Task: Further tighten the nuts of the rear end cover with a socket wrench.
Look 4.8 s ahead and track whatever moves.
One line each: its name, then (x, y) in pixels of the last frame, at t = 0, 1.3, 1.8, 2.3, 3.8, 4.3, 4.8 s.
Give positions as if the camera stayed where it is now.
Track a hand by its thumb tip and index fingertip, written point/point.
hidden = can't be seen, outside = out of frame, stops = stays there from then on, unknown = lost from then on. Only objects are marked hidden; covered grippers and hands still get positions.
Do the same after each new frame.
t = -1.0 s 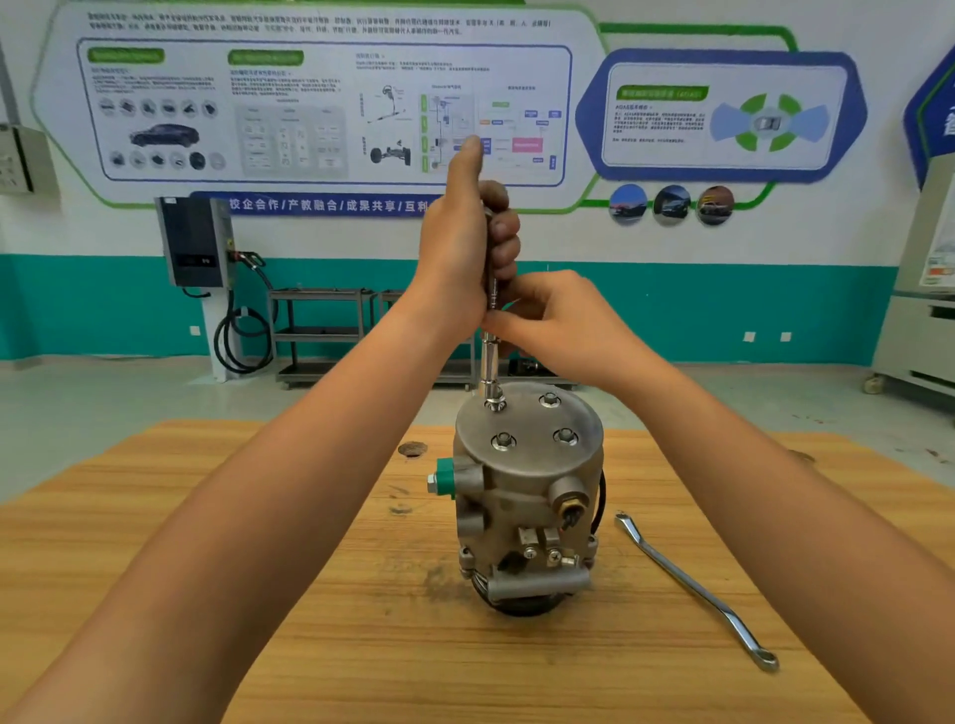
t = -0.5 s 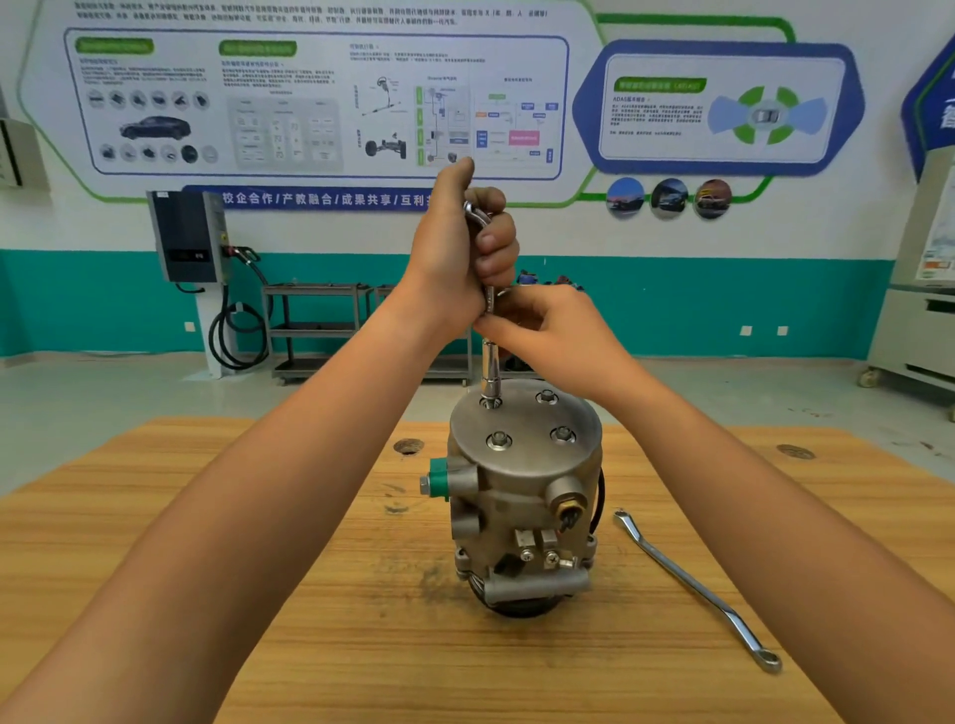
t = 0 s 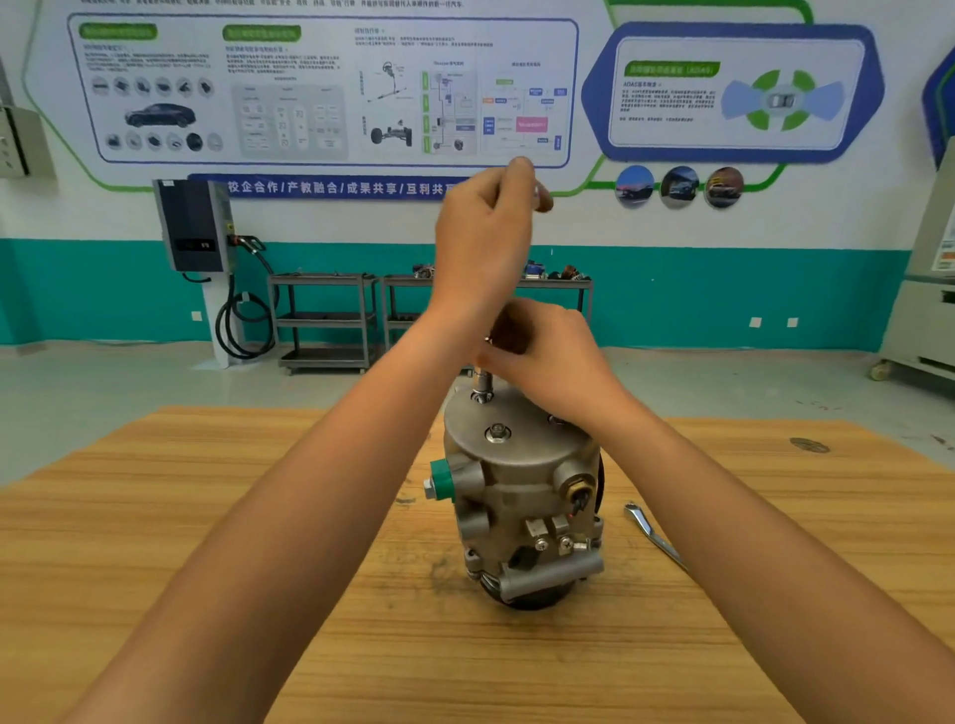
L-shaped chrome socket wrench: (486, 343) (487, 299) (496, 293) (496, 294) (491, 307) (493, 318) (497, 313)
left hand: (517, 161)/(546, 212) (548, 165)/(532, 209) (519, 145)/(511, 178) (477, 139)/(504, 164) (499, 161)/(496, 202) (574, 192)/(584, 247) (505, 159)/(531, 188)
right hand: (458, 340)/(479, 338) (478, 313)/(466, 299) (486, 312)/(476, 299) (487, 315)/(469, 308) (487, 339)/(466, 328) (478, 354)/(476, 361) (481, 341)/(468, 333)

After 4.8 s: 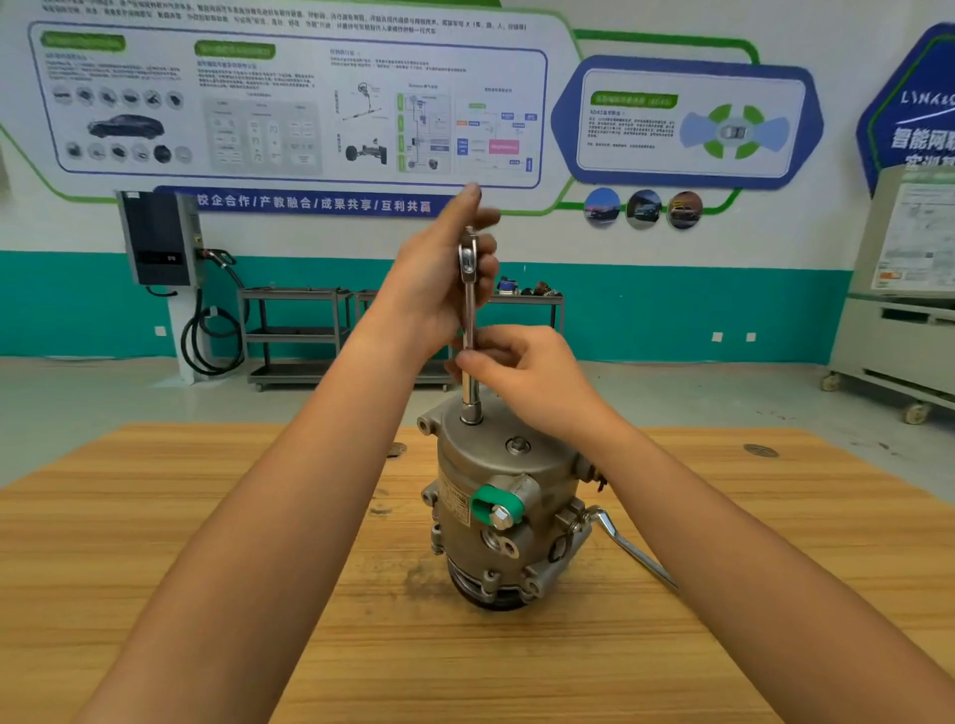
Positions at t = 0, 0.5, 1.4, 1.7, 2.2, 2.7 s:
L-shaped chrome socket wrench: (469, 328) (480, 334) (477, 345) stops
left hand: (474, 192)/(497, 218) (497, 187)/(502, 239) (523, 197)/(534, 249) (571, 214)/(564, 288) (515, 183)/(540, 221) (575, 232)/(536, 273)
right hand: (454, 354)/(441, 347) (469, 358)/(454, 351) (444, 443)/(454, 374) (481, 371)/(459, 357) (479, 384)/(460, 364) (473, 376)/(450, 355)

